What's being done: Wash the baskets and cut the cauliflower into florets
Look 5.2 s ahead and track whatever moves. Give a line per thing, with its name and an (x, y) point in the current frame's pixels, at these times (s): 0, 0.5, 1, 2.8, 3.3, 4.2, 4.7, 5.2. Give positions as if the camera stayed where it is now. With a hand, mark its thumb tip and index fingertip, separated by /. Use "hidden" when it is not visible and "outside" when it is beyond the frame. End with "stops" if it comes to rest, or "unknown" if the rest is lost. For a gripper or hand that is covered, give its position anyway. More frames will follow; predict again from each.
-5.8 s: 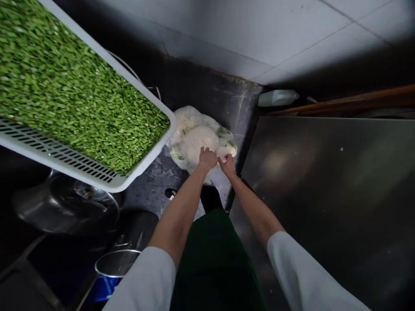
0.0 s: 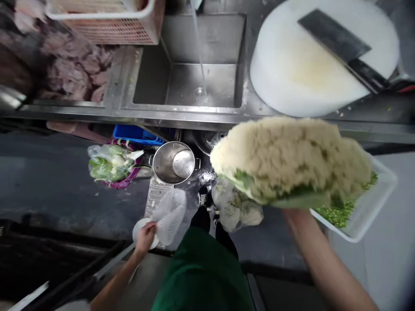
white foam net sleeve: (169, 216) (87, 183) (106, 157) (106, 157) (106, 157) (106, 157) (106, 157) hidden
cauliflower head: hidden hidden hidden (230, 210) (218, 135) (219, 108) stops
white foam net sleeve: hidden hidden hidden (250, 214) (211, 154) (102, 159) (87, 141) (113, 153)
left hand: (163, 225)/(166, 225) (63, 175)/(65, 176) unknown

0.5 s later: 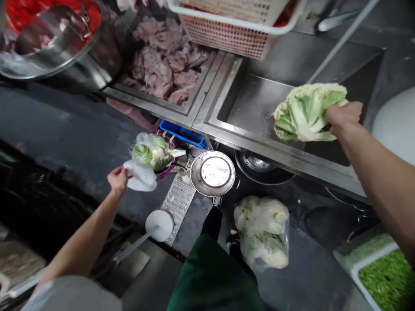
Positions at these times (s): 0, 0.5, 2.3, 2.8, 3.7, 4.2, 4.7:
white foam net sleeve: (140, 175) (156, 150) (156, 150) (156, 150) (156, 150) (156, 150) hidden
cauliflower head: hidden hidden (275, 254) (286, 169) (302, 142) stops
white foam net sleeve: hidden hidden (329, 294) (307, 212) (172, 167) (154, 138) (171, 154)

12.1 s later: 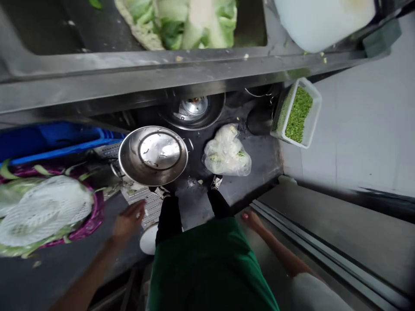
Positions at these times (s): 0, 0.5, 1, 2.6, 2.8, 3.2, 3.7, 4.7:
cauliflower head: hidden (233, 133) (233, 132) outside hidden hidden outside outside
white foam net sleeve: hidden (231, 134) (231, 132) outside hidden hidden outside outside
left hand: (146, 209)/(145, 202) (237, 160)/(238, 159) (214, 162)/(213, 157) (317, 88)/(296, 105) unknown
right hand: (242, 213)/(245, 217) (240, 152)/(238, 152) (230, 144)/(229, 142) outside outside outside outside unknown

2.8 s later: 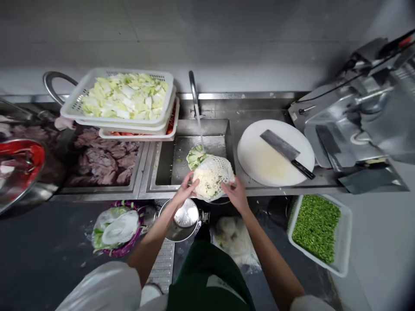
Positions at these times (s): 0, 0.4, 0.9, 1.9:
cauliflower head: (210, 180) (189, 167) (190, 163) (185, 166)
white foam net sleeve: (218, 173) (193, 171) (201, 167) (195, 169)
left hand: (198, 179)/(197, 173) (188, 164)/(187, 157) (197, 178)/(196, 171) (191, 188)/(187, 188)
right hand: (222, 185)/(230, 187) (200, 166)/(200, 166) (213, 164)/(216, 163) unknown

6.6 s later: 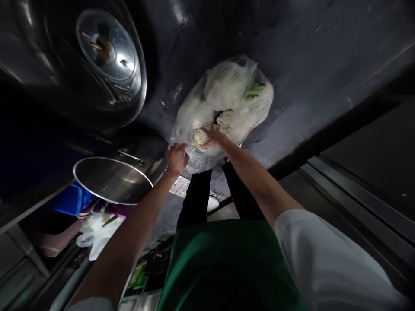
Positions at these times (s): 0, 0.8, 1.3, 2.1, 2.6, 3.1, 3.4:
clear plastic bag of cauliflower: (222, 111) (222, 110) (222, 116) (201, 150) stops
cauliflower head: (203, 137) (204, 137) (217, 140) hidden hidden hidden hidden
white foam net sleeve: (203, 142) (202, 142) (214, 150) hidden hidden hidden hidden
left hand: (186, 154)/(188, 147) (186, 160)/(187, 157) (190, 162)/(190, 157) unknown
right hand: (205, 146)/(205, 130) (207, 139)/(205, 128) (229, 149)/(226, 129) unknown

